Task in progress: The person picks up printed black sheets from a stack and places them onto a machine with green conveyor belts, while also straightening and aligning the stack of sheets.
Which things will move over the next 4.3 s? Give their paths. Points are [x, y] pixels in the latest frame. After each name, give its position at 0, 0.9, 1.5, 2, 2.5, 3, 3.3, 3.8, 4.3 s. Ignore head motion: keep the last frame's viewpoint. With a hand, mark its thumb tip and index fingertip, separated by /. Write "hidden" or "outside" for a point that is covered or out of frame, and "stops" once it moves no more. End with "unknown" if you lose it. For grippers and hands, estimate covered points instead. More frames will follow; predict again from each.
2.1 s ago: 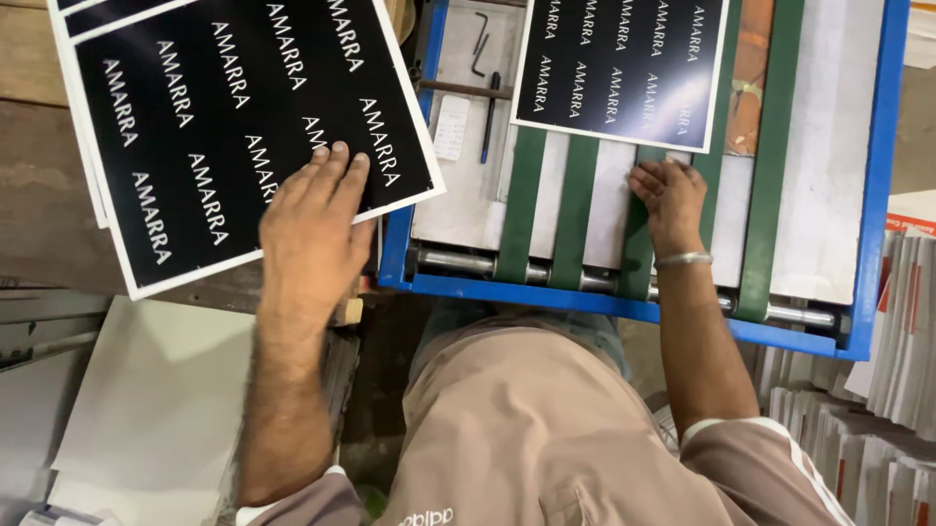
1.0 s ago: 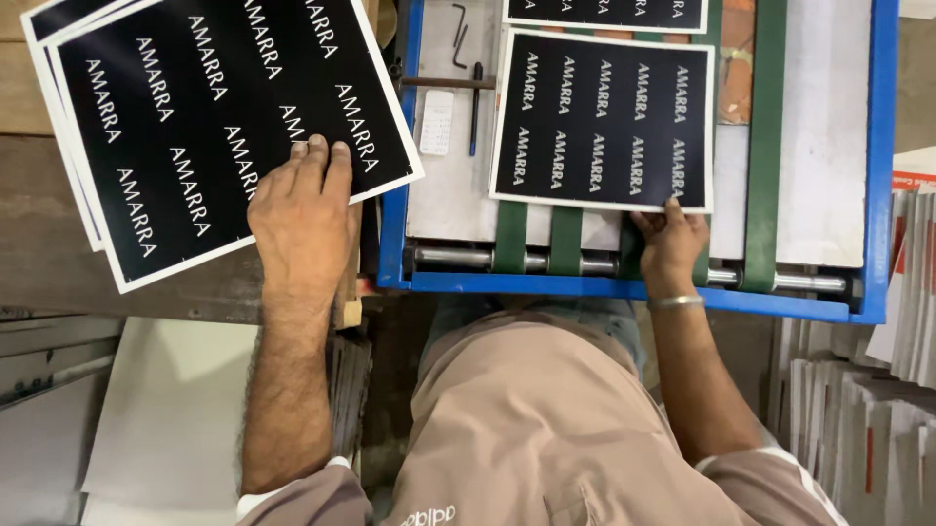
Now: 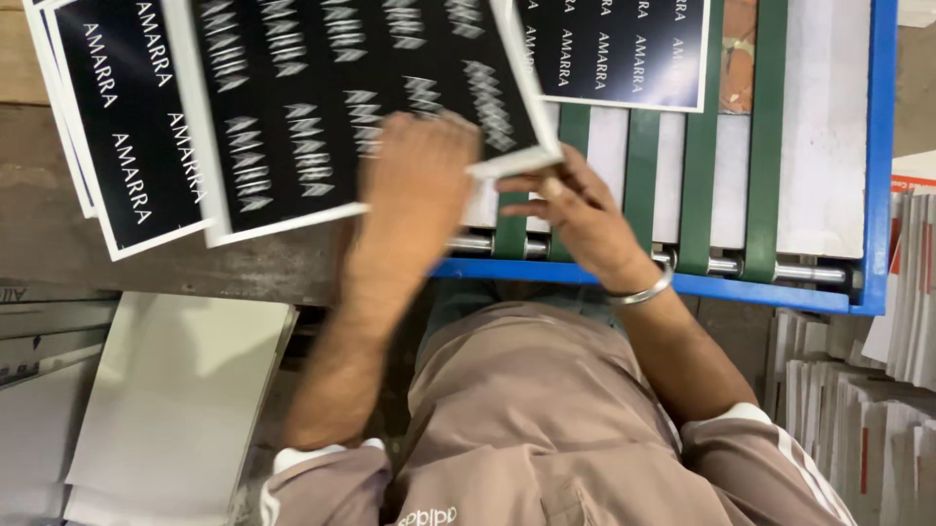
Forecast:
black AMARRA printed sheet: [358, 91] [618, 112] [615, 18] [615, 18] [615, 18] [615, 18] [615, 18] hidden hidden
black AMARRA printed sheet: [132, 117] [240, 95] [227, 90] [486, 110] [636, 156] [612, 124] [615, 85] [614, 57] [615, 17]
black AMARRA printed sheet: hidden hidden hidden [226, 94] [226, 94] [226, 94] [226, 94] [212, 101] [391, 83]
left hand: [471, 186]/[460, 138] [350, 165]/[350, 141] [305, 172]/[300, 129] [532, 320]/[521, 252] [513, 429]/[491, 335] [486, 419]/[465, 317] [504, 392]/[481, 273] [318, 179]/[316, 155] [485, 194]/[488, 150]
right hand: [555, 190]/[541, 162] [680, 188]/[677, 186] [658, 183]/[648, 179] [616, 179]/[611, 166] [684, 236]/[688, 229] [667, 200]/[659, 199] [658, 163]/[653, 154] [652, 127]/[633, 128] [552, 178]/[536, 165]

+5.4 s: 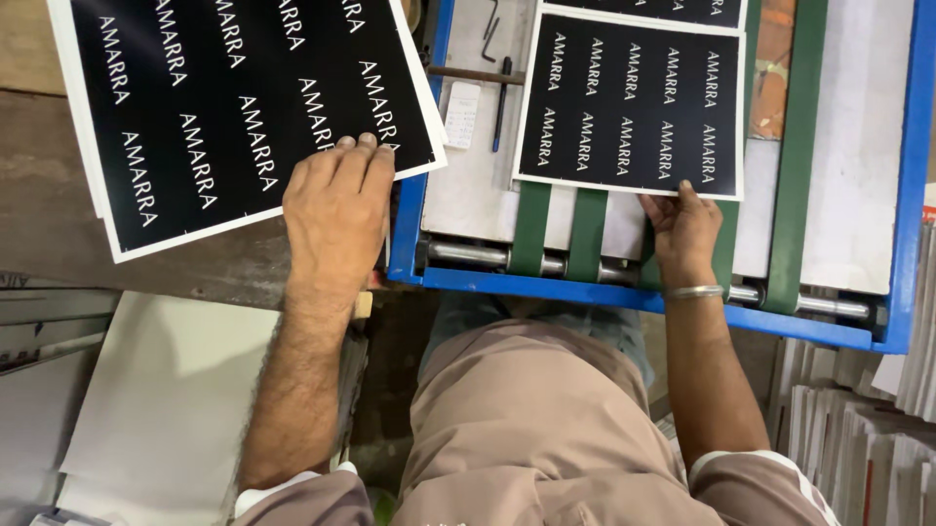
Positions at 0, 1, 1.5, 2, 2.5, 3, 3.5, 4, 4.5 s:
black AMARRA printed sheet: [632, 105] [639, 16] [639, 16] [639, 16] hidden hidden hidden hidden hidden
black AMARRA printed sheet: [246, 95] [578, 96] [621, 157] [626, 111] [629, 19] [629, 19] [629, 19] [629, 19] hidden
black AMARRA printed sheet: hidden [236, 87] [237, 88] [246, 92] [286, 92] [582, 91] [616, 161] [619, 111] [617, 53]
black AMARRA printed sheet: hidden hidden hidden hidden [93, 103] [93, 103] [235, 96] [237, 93] [239, 89]
left hand: [380, 171]/[384, 146] [435, 179]/[409, 121] [363, 153]/[373, 126] [375, 163]/[380, 132] [398, 163]/[402, 125] [421, 179]/[391, 119] [358, 154]/[359, 132] [365, 162]/[366, 129] [332, 145]/[318, 104]
right hand: [687, 184]/[678, 183] [677, 182]/[671, 178] [685, 245]/[678, 248] [682, 192]/[673, 191] [621, 212]/[599, 198] [683, 184]/[682, 188] [691, 247]/[686, 245] [695, 193]/[681, 193] [646, 211]/[630, 204]

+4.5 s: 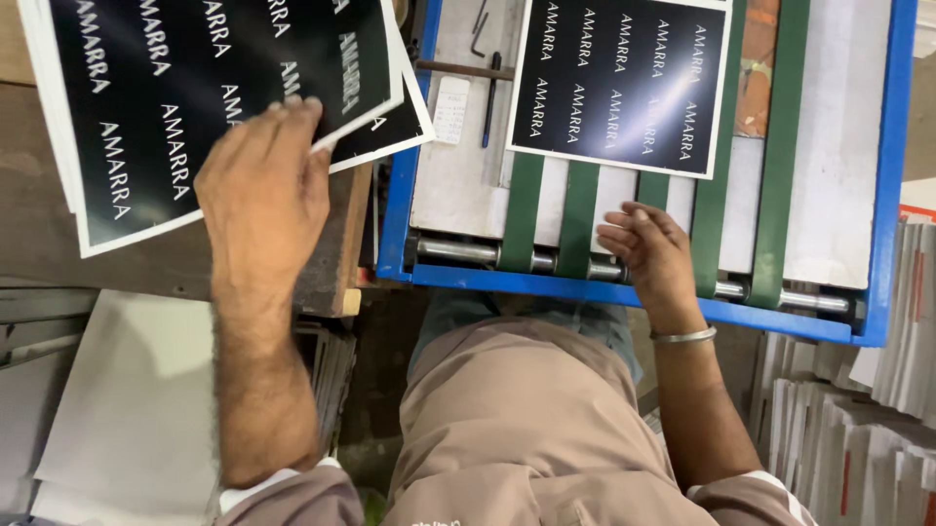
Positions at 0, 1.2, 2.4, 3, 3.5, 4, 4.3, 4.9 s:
black AMARRA printed sheet: [227, 88] [611, 152] [613, 30] [613, 30] [613, 30] hidden hidden hidden
black AMARRA printed sheet: hidden [217, 100] [265, 94] [602, 106] [615, 122] [603, 96] [636, 55] [636, 55]
black AMARRA printed sheet: hidden hidden [67, 116] [67, 116] [223, 98] [229, 101] [228, 95] [431, 101]
left hand: [323, 145]/[309, 103] [347, 163]/[359, 136] [390, 170]/[387, 133] [347, 148]/[338, 99] [340, 158]/[347, 133] [357, 189]/[357, 139] [355, 191]/[344, 138] [497, 222]/[474, 159]
right hand: [639, 212]/[623, 204] [674, 230]/[676, 225] [601, 194]/[582, 183] [699, 184]/[696, 190] [682, 213]/[673, 216] [678, 187]/[662, 186] [668, 166]/[651, 167] [598, 178]/[590, 172]

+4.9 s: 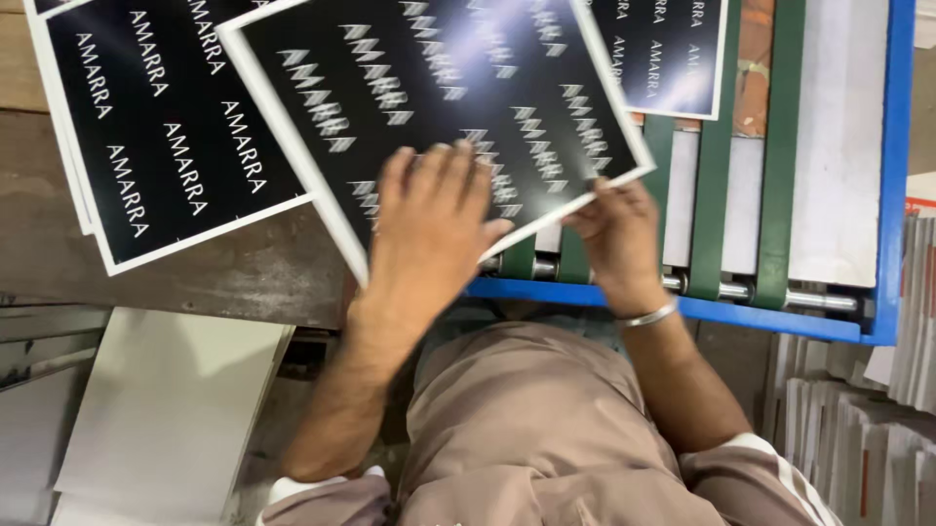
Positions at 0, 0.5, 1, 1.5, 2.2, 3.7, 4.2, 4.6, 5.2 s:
black AMARRA printed sheet: [436, 110] [617, 147] [620, 106] [624, 71] hidden hidden hidden hidden hidden
black AMARRA printed sheet: [154, 117] [229, 97] [245, 109] [234, 97] [606, 86] [613, 30] stops
black AMARRA printed sheet: hidden hidden hidden hidden [230, 97] [367, 117] [610, 94] [603, 138] [604, 80]
black AMARRA printed sheet: hidden hidden hidden hidden hidden [117, 112] [117, 112] [212, 100] [215, 113]
left hand: [502, 227]/[478, 166] [350, 165]/[353, 130] [362, 170]/[365, 149] [344, 178]/[347, 138] [387, 178]/[366, 129] [495, 211]/[502, 167] [346, 157]/[344, 109] [350, 166]/[349, 138] [352, 178]/[346, 142]
right hand: [601, 182]/[593, 176] [683, 233]/[678, 234] [685, 187]/[675, 188] [676, 188]/[661, 186] [690, 189]/[685, 189] [562, 220]/[544, 203] [700, 185]/[696, 185] [678, 241]/[673, 239] [674, 181]/[663, 186]

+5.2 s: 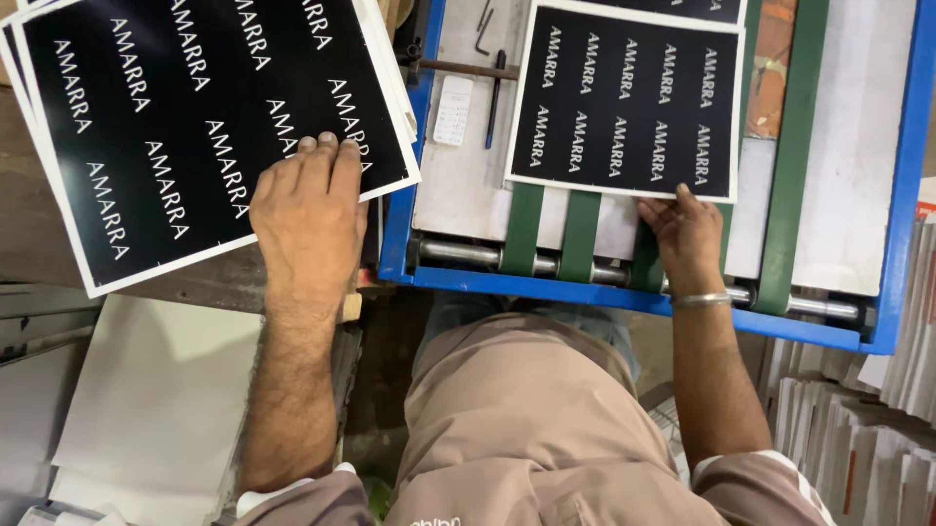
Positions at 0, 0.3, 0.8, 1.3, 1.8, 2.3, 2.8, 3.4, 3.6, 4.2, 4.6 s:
black AMARRA printed sheet: [626, 101] [660, 24] [660, 24] [660, 24] [660, 24] [660, 24] hidden hidden hidden hidden hidden
black AMARRA printed sheet: [212, 117] [209, 118] [359, 117] [421, 114] [641, 130] [626, 84] [627, 49] [627, 49] [627, 49] [627, 49] hidden
black AMARRA printed sheet: hidden hidden [123, 131] [123, 131] [212, 101] [202, 118] [363, 113] [641, 141] [622, 169] [626, 100] [632, 68]
black AMARRA printed sheet: hidden hidden hidden hidden hidden hidden [131, 97] [184, 69] [205, 80] [224, 93] [233, 108]
left hand: [355, 181]/[349, 144] [347, 197]/[348, 141] [528, 245]/[514, 174] [531, 253]/[517, 168] [349, 158]/[340, 125] [359, 169]/[350, 131] [521, 214]/[525, 162] [330, 89]/[305, 60] [334, 120]/[321, 103] [352, 153]/[355, 132] [353, 143]/[358, 116]
right hand: [684, 187]/[673, 190] [679, 195]/[662, 197] [579, 188]/[560, 170] [561, 196]/[559, 171] [700, 210]/[707, 208] [672, 168]/[653, 169] [560, 214]/[539, 192] [721, 224]/[720, 225] [697, 254]/[694, 256] [691, 185]/[677, 184] [635, 204]/[622, 192]

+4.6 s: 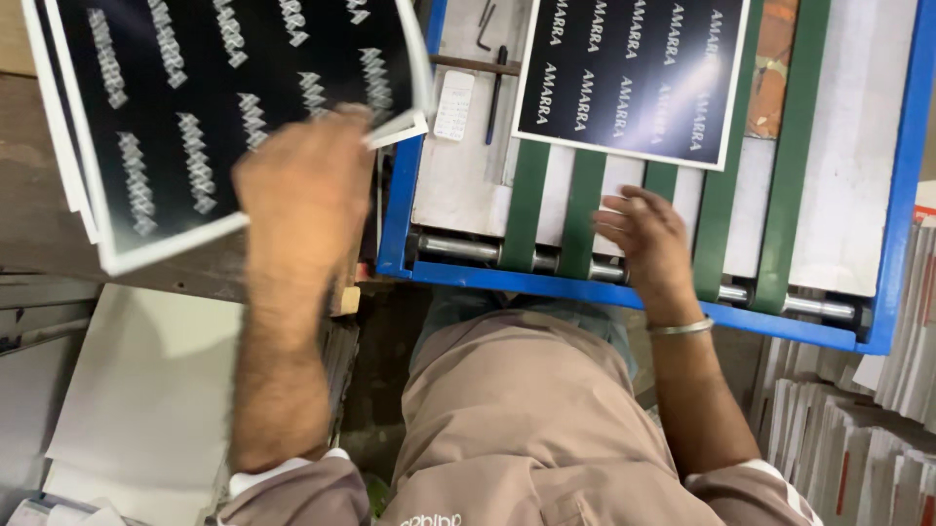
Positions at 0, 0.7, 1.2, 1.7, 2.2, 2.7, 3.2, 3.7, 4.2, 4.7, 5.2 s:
black AMARRA printed sheet: [241, 95] [407, 137] [409, 131] [233, 104] [249, 48] [247, 50] [520, 69] [621, 85] [602, 32] stops
black AMARRA printed sheet: hidden hidden [542, 276] [637, 96] [633, 63] [691, 1] [691, 1] [691, 1] hidden hidden hidden
black AMARRA printed sheet: hidden [145, 98] [145, 98] [145, 98] [145, 98] [145, 98] [145, 98] [227, 74] [228, 81] [388, 88] [667, 129]
left hand: [359, 134]/[365, 107] [542, 294]/[545, 203] [543, 271]/[548, 205] [219, 183]/[220, 140] [370, 158]/[356, 121] [362, 148]/[353, 109] [461, 183]/[430, 122] [363, 139]/[364, 115] [367, 163]/[363, 126] [535, 224]/[539, 173] [539, 334]/[531, 249]
right hand: [638, 204]/[624, 192] [576, 282]/[541, 206] [569, 264]/[555, 227] [703, 194]/[706, 202] [708, 140]/[700, 141] [672, 146]/[662, 144] [651, 165]/[646, 167] [698, 195]/[694, 202] [689, 159]/[675, 159] [557, 196]/[541, 192] [734, 223]/[731, 214]

